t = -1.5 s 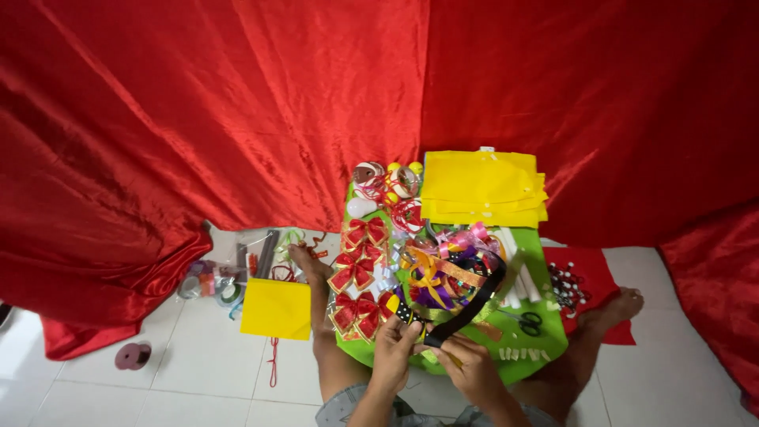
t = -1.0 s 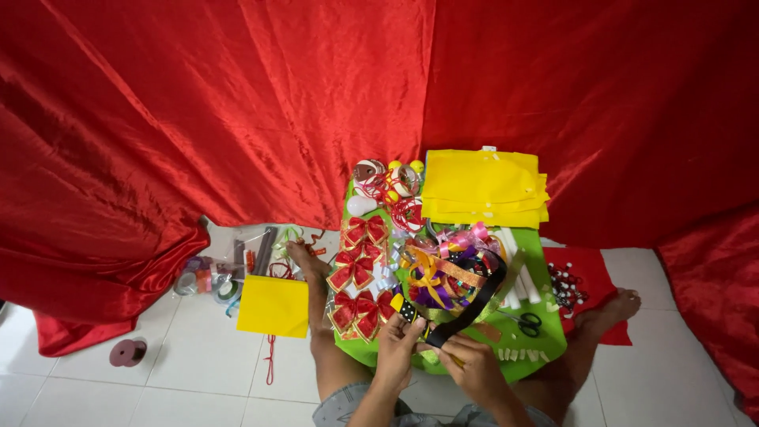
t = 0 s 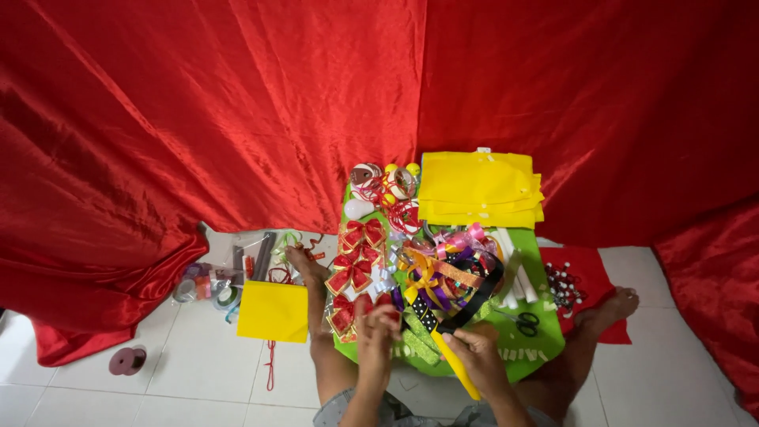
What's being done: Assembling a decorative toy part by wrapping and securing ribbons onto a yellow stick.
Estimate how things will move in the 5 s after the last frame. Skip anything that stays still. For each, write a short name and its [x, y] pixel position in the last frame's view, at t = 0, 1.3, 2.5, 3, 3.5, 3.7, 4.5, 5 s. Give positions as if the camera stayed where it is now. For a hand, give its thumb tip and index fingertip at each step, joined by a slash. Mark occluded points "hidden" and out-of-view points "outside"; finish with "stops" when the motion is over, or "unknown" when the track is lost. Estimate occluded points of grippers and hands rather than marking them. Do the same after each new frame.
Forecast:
yellow stick: [446, 349] [432, 341] [429, 334] [431, 334] [427, 337] [426, 341] [422, 366] [427, 370]
black polka-dot ribbon: [463, 317] [457, 321] [459, 319] [459, 320] [458, 320] [458, 319] [451, 322] [425, 339]
left hand: [381, 317]/[360, 293] [419, 322]/[416, 314] [402, 318]/[402, 309] [400, 320]/[397, 312] [406, 323]/[400, 311] [404, 328]/[402, 313] [418, 347]/[415, 322] [426, 350]/[425, 317]
right hand: [447, 340]/[443, 343] [439, 347]/[433, 340] [458, 362]/[445, 349] [457, 363]/[449, 347] [450, 367]/[442, 348] [449, 371]/[445, 347] [435, 331]/[435, 303] [414, 325]/[408, 319]

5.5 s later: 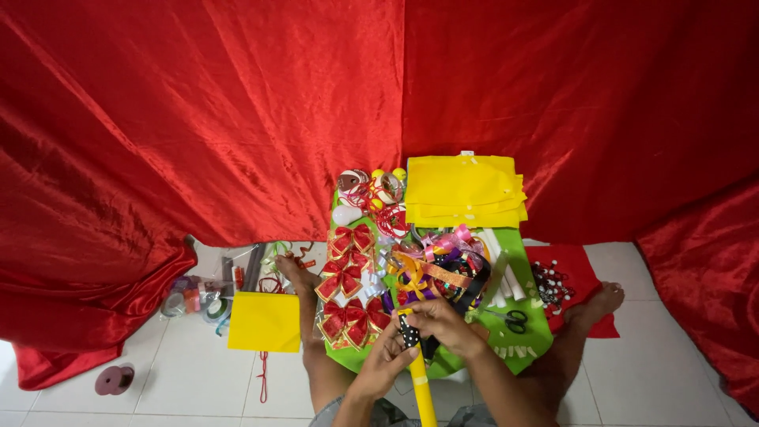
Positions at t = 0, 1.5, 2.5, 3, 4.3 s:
yellow stick: [419, 370] [411, 332] [411, 334] [413, 339] [413, 343]
black polka-dot ribbon: [413, 337] [445, 322] stops
left hand: [417, 351]/[416, 315] [392, 315]/[390, 300] [389, 310]/[394, 299] [395, 327]/[391, 303] [394, 330]/[397, 310]
right hand: [409, 320]/[396, 315] [434, 363]/[429, 348] [433, 365]/[429, 348] [437, 367]/[428, 351] [441, 368]/[427, 359]

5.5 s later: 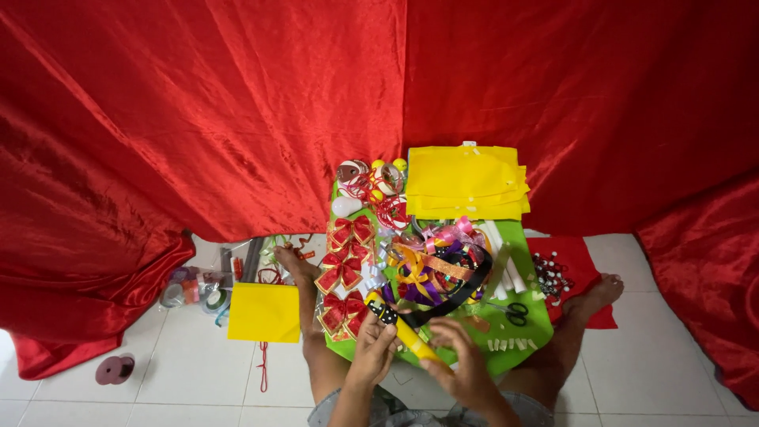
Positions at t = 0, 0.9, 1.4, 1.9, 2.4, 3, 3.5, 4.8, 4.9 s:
yellow stick: [409, 338] [412, 327] [420, 317] stops
black polka-dot ribbon: [441, 310] [441, 327] [403, 314] stops
right hand: [422, 360]/[430, 326] [423, 332]/[419, 323] [417, 336]/[415, 330] [415, 336]/[412, 331] [416, 341]/[410, 329] [413, 330]/[411, 323] [418, 329]/[412, 320] [416, 333]/[416, 329] [414, 334]/[413, 331]

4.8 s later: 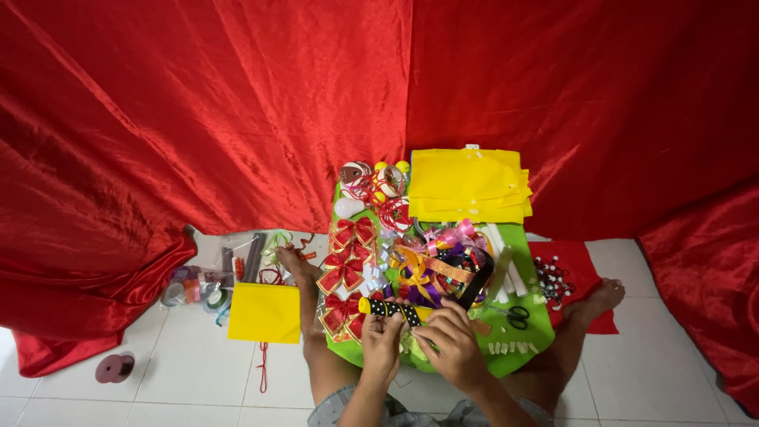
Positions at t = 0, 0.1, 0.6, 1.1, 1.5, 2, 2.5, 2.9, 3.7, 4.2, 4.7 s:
black polka-dot ribbon: [401, 312] [401, 313] [399, 312] [385, 313] [405, 307] [398, 312] [392, 310] [392, 309] [389, 310] [387, 310] [383, 309]

